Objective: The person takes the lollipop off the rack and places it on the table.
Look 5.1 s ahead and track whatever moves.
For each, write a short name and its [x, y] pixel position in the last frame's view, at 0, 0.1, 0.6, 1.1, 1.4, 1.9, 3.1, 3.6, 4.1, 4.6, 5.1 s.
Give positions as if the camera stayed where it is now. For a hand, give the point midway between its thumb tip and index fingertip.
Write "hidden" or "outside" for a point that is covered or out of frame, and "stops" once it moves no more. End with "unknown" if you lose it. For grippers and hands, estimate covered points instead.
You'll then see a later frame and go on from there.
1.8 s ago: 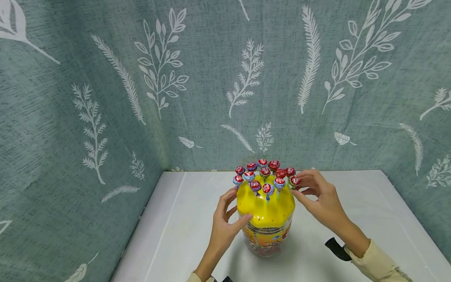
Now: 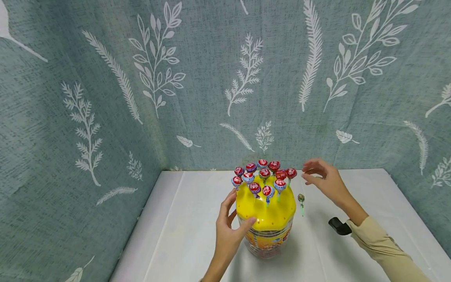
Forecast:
dark red lollipop with green stick: [291, 174] [291, 174] [290, 175] [307, 169] [312, 174] [314, 188] [315, 201] stops
bright red lollipop: [280, 175] [280, 175] [280, 175] [280, 175] [280, 175] [280, 175] [280, 175] [280, 175] [281, 176] [303, 167] [327, 180]
right hand: [296, 170] [295, 168] [283, 175] [300, 170] [306, 175] [308, 187] [303, 173] [282, 175] [276, 178] [297, 170] [319, 181]

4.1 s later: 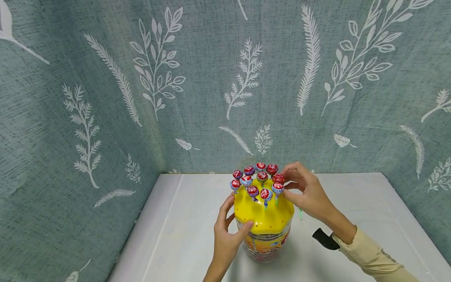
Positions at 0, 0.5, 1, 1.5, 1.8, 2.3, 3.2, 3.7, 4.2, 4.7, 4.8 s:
bright red lollipop: [279, 179] [301, 170] [325, 183] [329, 193] [329, 200] [330, 204] stops
blue-wrapped lollipop: [278, 189] [278, 189] [278, 189] [278, 189] [278, 189] [278, 189] [278, 189] [278, 191] [294, 180] [322, 181] [326, 182]
right hand: [275, 181] [296, 174] [317, 185] [322, 193] [322, 200] [322, 198] [286, 185] [272, 192] [289, 182] [316, 183] [320, 184]

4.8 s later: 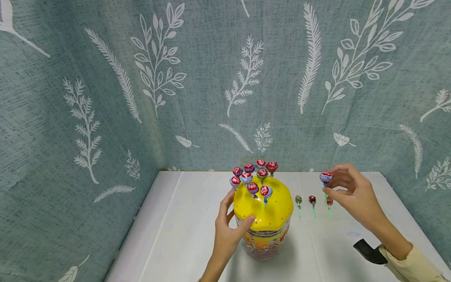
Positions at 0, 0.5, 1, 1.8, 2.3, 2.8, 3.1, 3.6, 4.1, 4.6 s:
blue-wrapped lollipop: [326, 179] [341, 185] [346, 196] [346, 204] stops
dark red lollipop with yellow stick: [272, 167] [272, 167] [272, 167] [272, 167] [272, 167] [272, 167] [272, 167] [285, 162] [322, 180] [351, 192]
right hand: [319, 182] [333, 186] [340, 197] [337, 193] [307, 172] [285, 167] [269, 169] [278, 165] [313, 180] [343, 191]

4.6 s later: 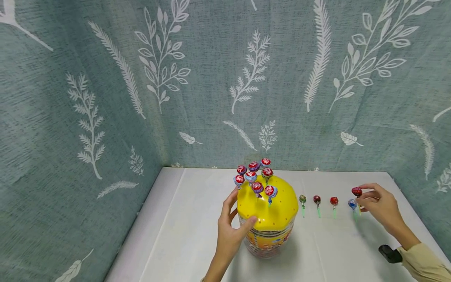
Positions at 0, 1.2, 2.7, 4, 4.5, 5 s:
dark red lollipop with yellow stick: [357, 193] hidden hidden [365, 205] stops
blue-wrapped lollipop: [271, 192] [271, 192] [314, 179] [379, 206] stops
right hand: [349, 192] [327, 179] [310, 182] [376, 207] [370, 197] [325, 173]

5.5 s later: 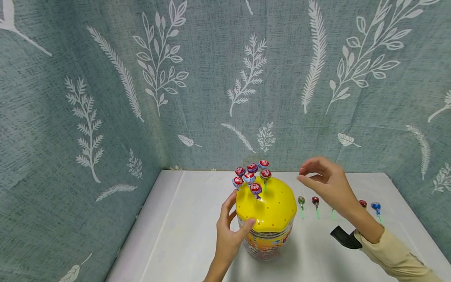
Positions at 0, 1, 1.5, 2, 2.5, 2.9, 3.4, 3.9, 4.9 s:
green-wrapped lollipop: [266, 175] [283, 173] [309, 193] [308, 222] [306, 236] stops
pale blue lollipop with yellow stick: [264, 164] [264, 164] [264, 164] [264, 164] [264, 164] [264, 164] [264, 164] [265, 165] [305, 188]
right hand: [293, 172] [277, 176] [302, 194] [300, 220] [299, 234] [298, 227] [287, 185] [260, 168] [298, 189]

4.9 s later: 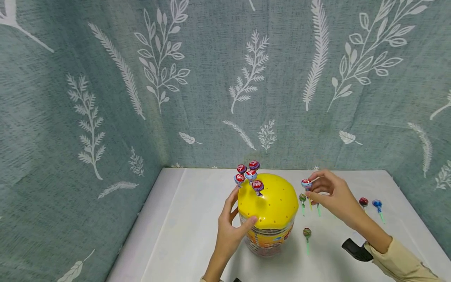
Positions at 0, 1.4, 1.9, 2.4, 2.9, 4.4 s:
pale blue lollipop with yellow stick: [307, 185] [319, 236] stops
purple-wrapped lollipop: [258, 186] [258, 186] [258, 186] [258, 186] [257, 186] [324, 209]
right hand: [299, 186] [315, 232] [301, 197] [276, 189] [251, 187] [315, 208]

